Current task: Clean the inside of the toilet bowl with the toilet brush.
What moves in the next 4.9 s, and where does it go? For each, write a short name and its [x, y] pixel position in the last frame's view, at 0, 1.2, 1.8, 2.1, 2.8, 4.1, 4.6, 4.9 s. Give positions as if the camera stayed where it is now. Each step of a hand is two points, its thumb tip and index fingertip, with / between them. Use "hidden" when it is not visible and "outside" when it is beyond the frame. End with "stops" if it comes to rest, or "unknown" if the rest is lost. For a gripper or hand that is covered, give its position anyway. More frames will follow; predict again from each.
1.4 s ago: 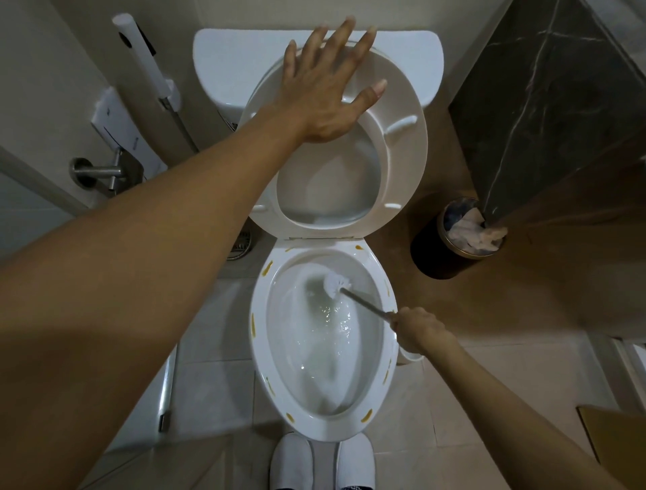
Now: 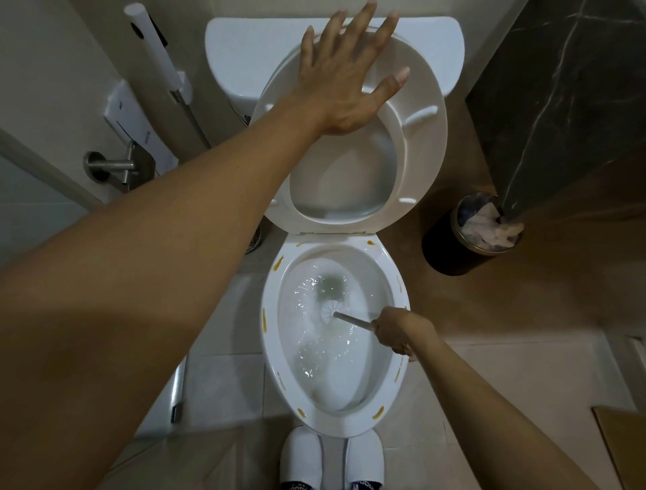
toilet brush with white head and metal handle: [359, 322] [336, 304] [347, 303] [354, 310] [332, 312] [301, 288] [295, 287] [293, 284]
left hand: [397, 74]/[388, 13] [397, 74]/[388, 13] [401, 77]/[391, 9] [400, 80]/[390, 10] [374, 81]/[369, 13] [242, 143]/[231, 112] [247, 142]/[235, 107] [248, 142]/[237, 108]
right hand: [386, 328]/[382, 327] [367, 314]/[357, 315] [366, 321]/[365, 323] [373, 327]/[375, 337] [351, 333]/[348, 334] [314, 300]/[315, 299] [305, 295]/[309, 299] [303, 291]/[307, 296]

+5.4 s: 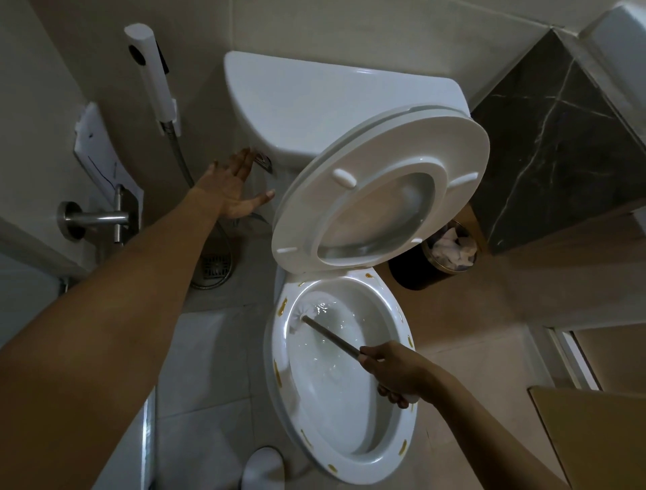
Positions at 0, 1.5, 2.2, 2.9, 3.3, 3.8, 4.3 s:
toilet brush with white head and metal handle: [341, 343] [351, 360] [354, 359] [352, 358] [353, 357] [366, 375] [423, 405]
left hand: [272, 193]/[253, 151] [275, 194]/[251, 152] [274, 194]/[251, 152] [275, 194]/[250, 152] [269, 192]/[245, 153] [252, 204]/[221, 163] [355, 156]/[319, 97]
right hand: [361, 354]/[355, 351] [371, 372]/[368, 375] [374, 373]/[372, 377] [372, 371]/[366, 365] [374, 372]/[369, 365] [393, 389]/[391, 399] [455, 421]/[452, 427]

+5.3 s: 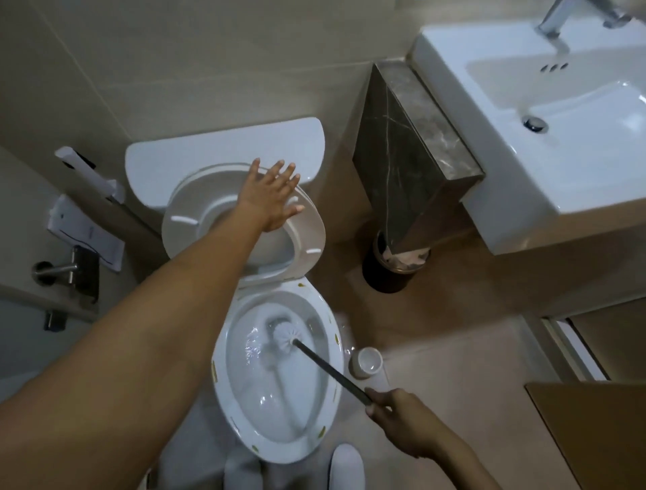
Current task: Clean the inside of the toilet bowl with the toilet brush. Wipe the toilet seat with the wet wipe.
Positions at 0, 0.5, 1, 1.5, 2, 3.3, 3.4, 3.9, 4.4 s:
toilet brush with white head and metal handle: [335, 375] [405, 361] [403, 385] [391, 375] [377, 357] [377, 357] [377, 357] [377, 357] hidden
left hand: [304, 202]/[299, 169] [306, 207]/[302, 172] [307, 206]/[301, 171] [306, 207]/[301, 170] [307, 206]/[300, 170] [291, 208]/[274, 167] [272, 209]/[254, 165] [114, 225]/[75, 176] outside
right hand: [368, 401]/[364, 393] [430, 398]/[428, 378] [416, 403]/[425, 395] [404, 382]/[414, 370] [395, 354]/[395, 324] [367, 272]/[381, 252] [354, 252]/[370, 228] [230, 224]/[250, 188] [117, 290]/[120, 247]

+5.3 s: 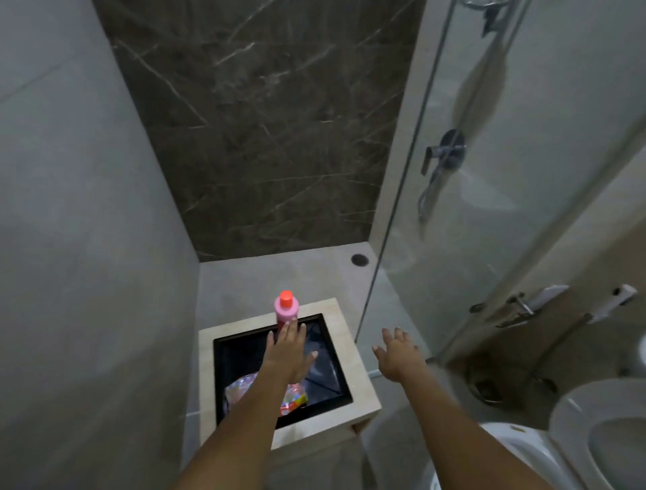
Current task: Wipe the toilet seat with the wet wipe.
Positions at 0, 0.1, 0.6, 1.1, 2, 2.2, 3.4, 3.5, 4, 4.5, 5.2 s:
white wet wipe: hidden hidden hidden hidden hidden [268, 383] [268, 383] [268, 383] [271, 377] [288, 352] [287, 364]
left hand: [315, 348]/[302, 320] [286, 355]/[274, 326] [240, 398]/[228, 380] [257, 402]/[246, 384] [255, 405]/[242, 382] [256, 400]/[244, 377] [263, 395]/[249, 371] [263, 395]/[249, 370] [266, 395]/[254, 369] [266, 380]/[250, 352] [270, 396]/[262, 385]
right hand: [375, 343]/[386, 325] [346, 343]/[358, 327] [280, 386]/[285, 363] [272, 404]/[272, 379] [265, 374]/[270, 361] [267, 357]/[268, 343] [273, 389]/[277, 382] [274, 388]/[277, 386] [281, 374]/[280, 373] [299, 361]/[297, 355] [293, 374]/[295, 359]

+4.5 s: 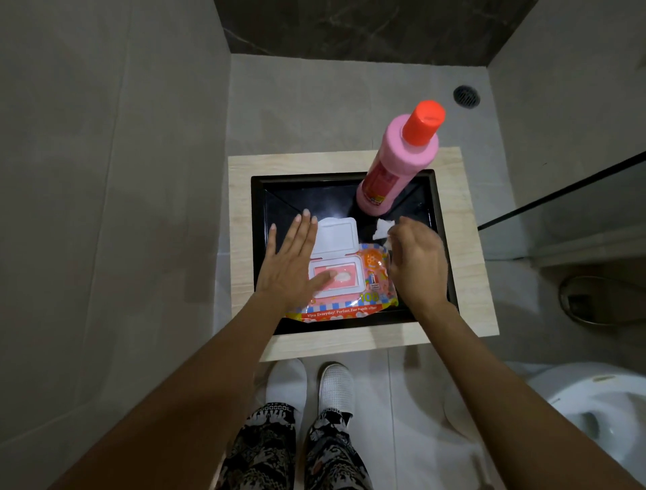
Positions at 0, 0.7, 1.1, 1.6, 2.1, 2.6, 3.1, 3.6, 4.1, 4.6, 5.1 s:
colorful Viva wet wipes pack: [337, 282] [329, 281] [331, 280] [331, 278] [321, 268] [321, 268] [321, 268] [321, 268] [321, 268] [321, 268] hidden
white wet wipe: [385, 232] [375, 250] [377, 247] [384, 253] [506, 302] outside outside [531, 487] outside outside outside
left hand: [337, 268]/[311, 215] [342, 296]/[327, 271] [348, 312]/[333, 273] [353, 314]/[337, 267] [433, 301]/[417, 247] outside/[591, 347] outside/[606, 472] [518, 479]/[532, 455] [520, 476]/[533, 456] [524, 482]/[539, 459] [515, 477]/[536, 458]
right hand: [397, 248]/[395, 237] [379, 264]/[384, 241] [374, 269]/[383, 239] [384, 288]/[394, 246] [514, 323]/[515, 301] outside outside outside/[519, 486] [503, 487]/[522, 475] outside outside

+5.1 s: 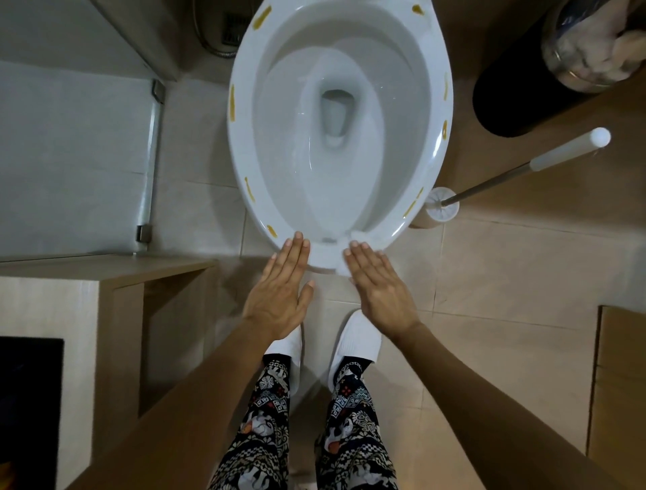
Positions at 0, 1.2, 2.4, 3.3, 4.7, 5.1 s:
white wet wipe: [356, 252] [374, 242] [412, 199] [420, 184] [395, 224] [432, 154]
left hand: [310, 281]/[302, 239] [324, 285]/[317, 241] [356, 261]/[355, 230] [376, 230]/[371, 199] stops
right hand: [366, 281]/[352, 248] [383, 274]/[370, 240] [414, 228]/[408, 193] [425, 211]/[415, 181] [402, 249]/[391, 222] [430, 178]/[427, 149]

